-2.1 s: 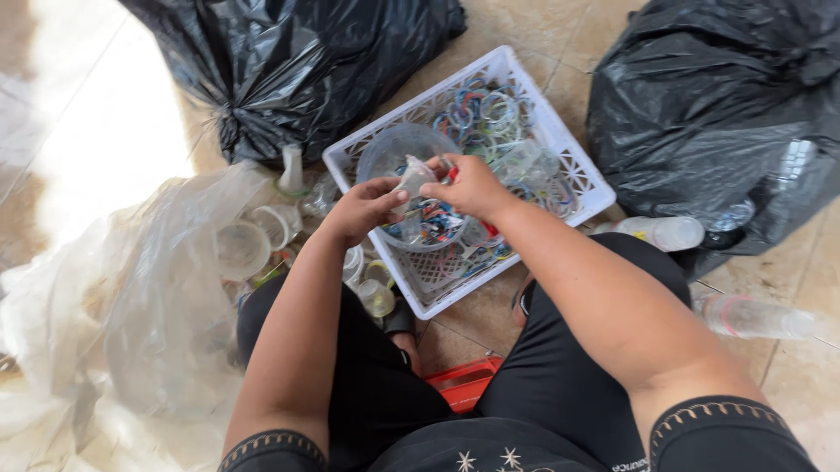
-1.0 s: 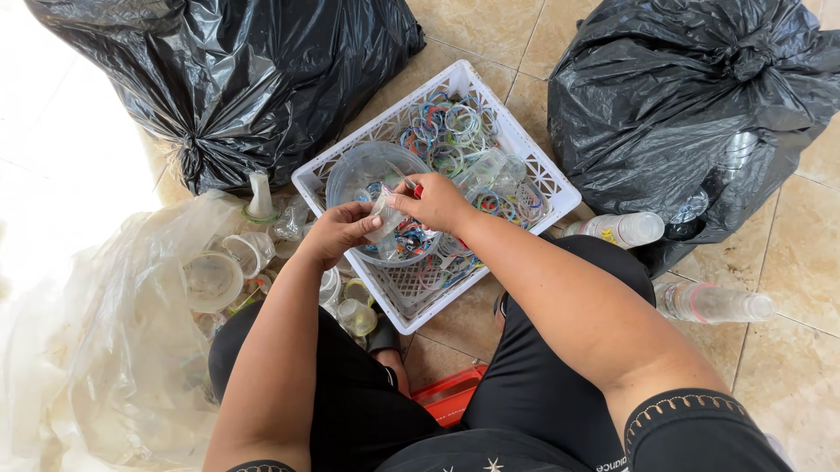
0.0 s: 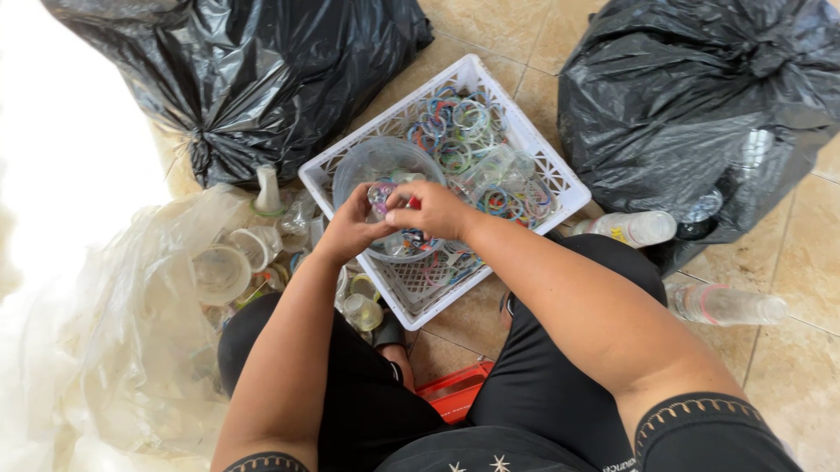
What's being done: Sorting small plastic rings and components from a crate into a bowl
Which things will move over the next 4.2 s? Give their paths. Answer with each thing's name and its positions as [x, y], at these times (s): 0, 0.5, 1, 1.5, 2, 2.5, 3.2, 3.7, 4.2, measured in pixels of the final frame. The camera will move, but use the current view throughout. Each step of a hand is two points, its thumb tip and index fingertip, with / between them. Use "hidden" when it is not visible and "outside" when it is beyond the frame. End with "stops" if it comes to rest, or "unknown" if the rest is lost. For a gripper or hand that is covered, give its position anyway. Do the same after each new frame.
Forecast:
clear plastic cup with purple printed rim: [382, 203] [373, 194] [374, 196] [372, 194] stops
left hand: [403, 229]/[388, 189] [391, 213]/[361, 173] [403, 219]/[364, 168] [398, 209]/[359, 169] [395, 211]/[361, 169] [400, 212]/[361, 172] [400, 211]/[359, 171] [398, 209]/[356, 171] [395, 204]/[360, 168]
right hand: [393, 218]/[389, 210] [412, 202]/[403, 188] [413, 208]/[401, 188] [410, 209]/[397, 186] [409, 206]/[395, 185] [410, 206]/[393, 185] [406, 199]/[389, 181] stops

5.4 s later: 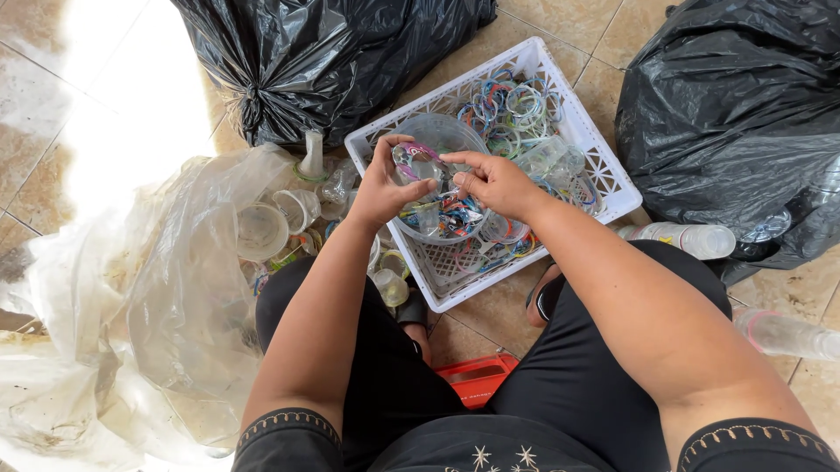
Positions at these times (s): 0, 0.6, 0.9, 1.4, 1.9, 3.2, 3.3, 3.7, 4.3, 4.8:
clear plastic cup with purple printed rim: [416, 167] [420, 178] [420, 176] [419, 174] [415, 170] [412, 188] [412, 187] [432, 168] [420, 168] [421, 176]
left hand: [437, 186]/[412, 141] [436, 197]/[424, 159] [438, 199]/[412, 158] [440, 195]/[412, 157] [437, 191]/[413, 156] [418, 189]/[419, 174] [410, 188]/[418, 171] [422, 158]/[411, 139] [453, 185]/[412, 141] [446, 197]/[419, 152]
right hand: [459, 177]/[444, 157] [479, 156]/[463, 139] [460, 190]/[446, 166] [459, 192]/[444, 171] [455, 183]/[439, 169] [454, 188]/[437, 168] [453, 185]/[435, 169] [471, 174]/[456, 158] [460, 181]/[445, 169] [483, 159]/[463, 145]

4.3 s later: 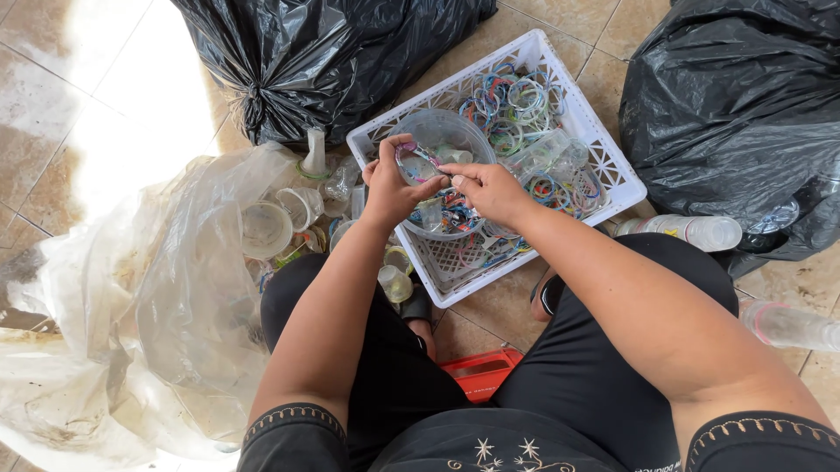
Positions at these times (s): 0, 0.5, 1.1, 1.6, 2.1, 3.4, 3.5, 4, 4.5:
clear plastic cup with purple printed rim: [417, 167] [419, 174] [418, 174] [417, 173] [425, 175] [426, 188] stops
small red-handled cutter knife: [449, 173] [451, 175] [453, 176] [447, 180] hidden [464, 178] stops
left hand: [450, 183]/[408, 140] [444, 195]/[416, 150] [444, 198]/[407, 147] [442, 194]/[410, 152] [442, 190]/[417, 150] [440, 185]/[431, 189] stops
right hand: [458, 179]/[443, 167] [480, 156]/[460, 143] [454, 189]/[438, 162] [454, 187]/[436, 170] [462, 177]/[444, 165] [463, 192]/[452, 166] [464, 192]/[452, 165] [482, 171]/[462, 156] [467, 193]/[455, 163]

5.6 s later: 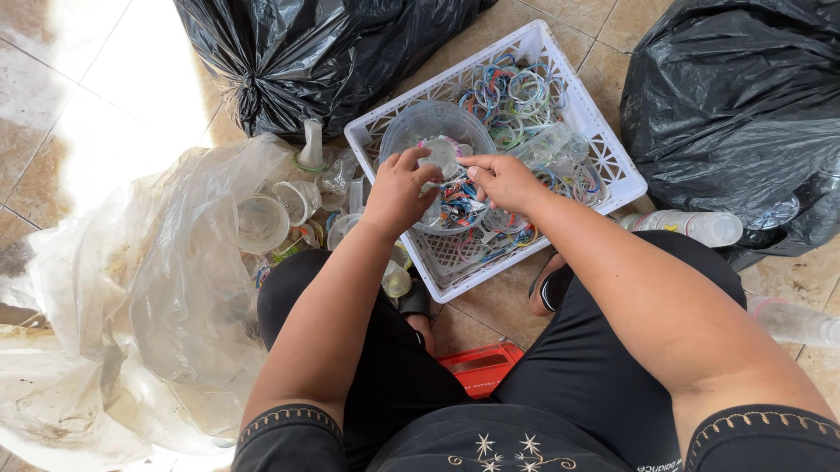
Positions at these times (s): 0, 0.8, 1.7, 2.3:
clear plastic cup with purple printed rim: [437, 170] [440, 184] [438, 194] [432, 174]
small red-handled cutter knife: [465, 172] [470, 162] [456, 175] [483, 160]
left hand: [434, 191]/[436, 181] [444, 178]/[431, 179] [436, 184]/[427, 184] [408, 165]/[403, 166]

